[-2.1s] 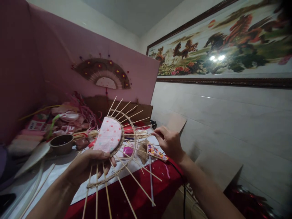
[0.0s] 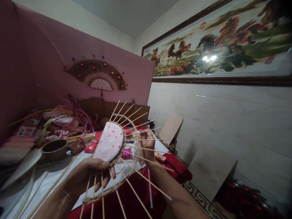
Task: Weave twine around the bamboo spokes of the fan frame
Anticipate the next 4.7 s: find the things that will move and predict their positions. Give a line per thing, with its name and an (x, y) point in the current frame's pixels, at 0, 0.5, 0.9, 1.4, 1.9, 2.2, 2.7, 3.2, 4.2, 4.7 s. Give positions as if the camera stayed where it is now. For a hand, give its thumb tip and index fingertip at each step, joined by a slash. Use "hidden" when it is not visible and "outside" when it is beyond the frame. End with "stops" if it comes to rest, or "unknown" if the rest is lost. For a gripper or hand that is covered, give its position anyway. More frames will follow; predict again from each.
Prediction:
bamboo fan frame with pink dotted center: (117, 147) (115, 146) (116, 147) (120, 151) (122, 150) (121, 150) (116, 147) (122, 152) (124, 155) (125, 157)
jute twine strand: (140, 137) (144, 137) (151, 135) (144, 134) (141, 132) (143, 132) (152, 134) (140, 133) (148, 126) (141, 127)
left hand: (109, 162)/(114, 176) (106, 163)/(111, 176) (107, 163)/(111, 176) (110, 169)/(111, 176) (112, 172)/(114, 173) (110, 170)/(112, 179) (106, 166)/(109, 180) (107, 172)/(113, 175) (112, 173)/(115, 168) (114, 176)/(117, 168)
right hand: (141, 131)/(141, 133) (148, 134)/(147, 135) (159, 135)/(158, 134) (150, 130)/(149, 132) (146, 128)/(144, 129) (147, 126)/(147, 127) (158, 128)/(159, 129) (140, 132)/(141, 134) (157, 125)/(156, 125) (144, 123)/(145, 123)

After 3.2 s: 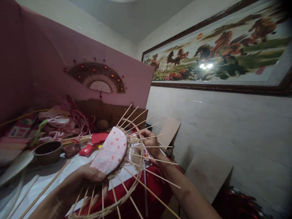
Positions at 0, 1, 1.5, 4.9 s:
bamboo fan frame with pink dotted center: (119, 156) (121, 159) (122, 161) (89, 148)
jute twine strand: (138, 136) (146, 129) (139, 130) hidden
left hand: (102, 177)/(108, 180) (108, 178)/(111, 173) (109, 181)/(112, 172) (83, 147)/(81, 141)
right hand: (137, 135)/(138, 137) (154, 129)/(154, 129) (142, 127)/(143, 127) unknown

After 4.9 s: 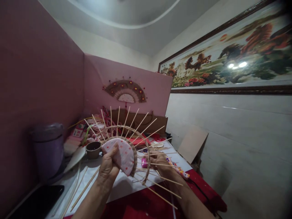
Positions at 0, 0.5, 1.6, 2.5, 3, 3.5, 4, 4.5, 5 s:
bamboo fan frame with pink dotted center: (123, 148) (119, 144) (120, 140) (123, 139) (122, 135) (123, 136) (127, 138) (127, 138) (133, 134)
left hand: (119, 146)/(118, 142) (114, 145)/(113, 143) (116, 145)/(116, 141) (120, 146)/(120, 139) (120, 144)/(119, 137) (121, 145)/(119, 139) (124, 148)/(123, 142) (123, 148)/(124, 143) (131, 152)/(129, 143)

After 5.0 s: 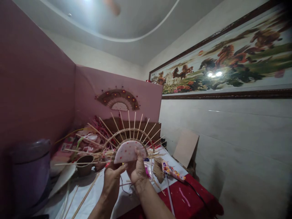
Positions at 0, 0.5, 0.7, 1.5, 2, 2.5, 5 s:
bamboo fan frame with pink dotted center: (129, 144) (138, 147) (135, 149) (133, 152) (131, 151) (132, 151) (117, 168)
jute twine strand: (122, 181) (118, 177) (116, 176) (113, 180) (113, 179) (116, 180) (82, 218)
left hand: (128, 163)/(125, 154) (124, 161)/(125, 158) (118, 161)/(120, 153) (109, 155)/(110, 153) (108, 158)/(107, 153) (108, 158)/(109, 153) (128, 167)/(129, 156)
right hand: (136, 148)/(133, 147) (145, 149)/(141, 148) (141, 151)/(138, 149) (139, 152)/(136, 151) (138, 152)/(136, 149) (137, 152)/(137, 149) (121, 170)/(116, 163)

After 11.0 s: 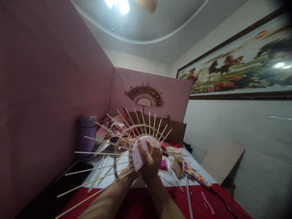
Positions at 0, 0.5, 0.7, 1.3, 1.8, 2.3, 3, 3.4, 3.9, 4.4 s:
bamboo fan frame with pink dotted center: (140, 147) (157, 139) (164, 136) (159, 138) (157, 139) (155, 139) (160, 140) (161, 139) (160, 138) (158, 137)
jute twine strand: (116, 164) (148, 163) (150, 163) (140, 152) (139, 147) (135, 143) (119, 169) (125, 156) (132, 143) (135, 146)
left hand: (144, 145)/(148, 141) (152, 151)/(152, 151) (152, 152)/(152, 151) (140, 138)/(142, 132) (141, 135)/(142, 132) (138, 138)/(139, 135) (123, 137)/(126, 143) unknown

